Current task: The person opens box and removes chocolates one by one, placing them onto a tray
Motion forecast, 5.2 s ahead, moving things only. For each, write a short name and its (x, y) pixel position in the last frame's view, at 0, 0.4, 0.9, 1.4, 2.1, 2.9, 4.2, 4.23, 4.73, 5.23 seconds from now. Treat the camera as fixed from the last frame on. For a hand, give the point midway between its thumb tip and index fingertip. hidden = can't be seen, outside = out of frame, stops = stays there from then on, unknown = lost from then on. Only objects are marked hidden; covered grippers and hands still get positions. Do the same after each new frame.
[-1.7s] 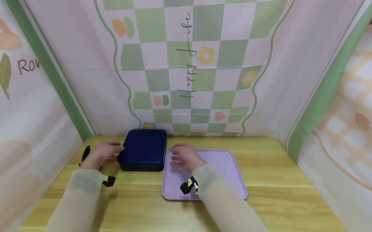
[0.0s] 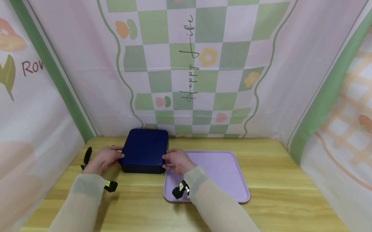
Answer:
navy blue box lid: (145, 146) (145, 145) (144, 153) (142, 169) (133, 187) (130, 198) (133, 199) stops
left hand: (131, 152) (131, 150) (129, 154) (127, 160) (117, 179) (117, 192) stops
right hand: (171, 155) (172, 153) (174, 156) (173, 164) (168, 180) (159, 202) (215, 176) (218, 176) (232, 184) (231, 186)

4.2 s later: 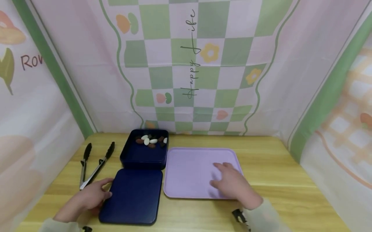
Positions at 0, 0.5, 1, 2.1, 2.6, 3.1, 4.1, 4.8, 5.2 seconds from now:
black and steel tongs: (92, 169) (92, 169) (92, 169) (92, 169) (91, 167) (91, 164) (82, 156) (90, 137) (115, 133)
left hand: (120, 188) (120, 188) (120, 188) (94, 171) unknown
right hand: (219, 173) (232, 181) stops

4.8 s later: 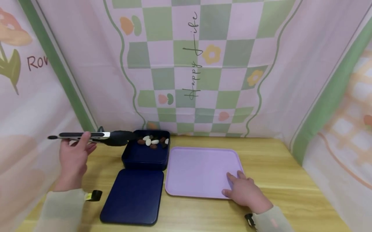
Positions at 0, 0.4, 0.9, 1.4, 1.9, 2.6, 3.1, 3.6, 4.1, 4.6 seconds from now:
black and steel tongs: (93, 137) (117, 132) (132, 136) (136, 137) (136, 138) (134, 140) (132, 140) (128, 141) (124, 139) (141, 133)
brown oval chocolate: (153, 146) (153, 146) (153, 146) (153, 146) hidden hidden hidden hidden hidden (172, 138)
left hand: (91, 132) (121, 128) (132, 131) (136, 132) (139, 135) (138, 137) (135, 137) (129, 136) (126, 134) (143, 128)

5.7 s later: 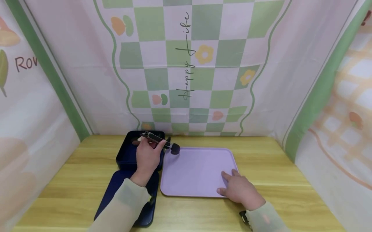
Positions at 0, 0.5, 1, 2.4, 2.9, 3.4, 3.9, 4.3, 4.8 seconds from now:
black and steel tongs: (161, 141) (145, 134) (135, 138) (136, 144) (129, 144) (129, 142) (145, 135) (165, 139) (173, 143)
left hand: (166, 139) (147, 129) (139, 134) (140, 140) (132, 140) (129, 138) (146, 130) (169, 135) (178, 139)

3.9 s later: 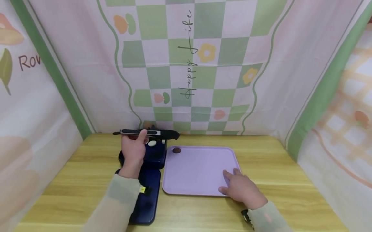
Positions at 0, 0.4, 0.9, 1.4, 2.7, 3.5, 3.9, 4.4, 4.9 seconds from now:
black and steel tongs: (147, 133) (167, 137) (175, 142) (176, 142) (135, 135) (133, 138) (134, 141) (131, 140) (128, 140)
dark heart-shaped chocolate: hidden (189, 145) (191, 149) (189, 152) stops
left hand: (148, 129) (171, 134) (180, 138) (181, 139) (136, 132) (136, 136) (138, 138) (135, 137) (131, 137)

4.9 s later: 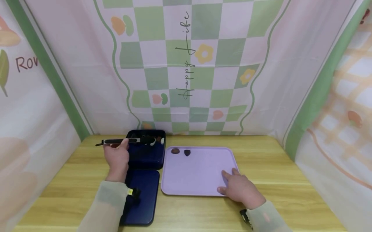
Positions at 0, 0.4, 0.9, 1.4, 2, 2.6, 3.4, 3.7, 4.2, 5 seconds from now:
black and steel tongs: (127, 141) (129, 139) (152, 137) (169, 140) (181, 146) (178, 147) (187, 151) (184, 149) (180, 148) (156, 136)
white oval chocolate: (153, 142) (159, 137) (182, 137) (197, 143) (203, 151) (205, 155) (208, 156) (202, 154) (200, 153) (198, 151)
left hand: (129, 138) (130, 136) (153, 134) (171, 136) (180, 141) (178, 142) (193, 148) (190, 147) (186, 145) (160, 134)

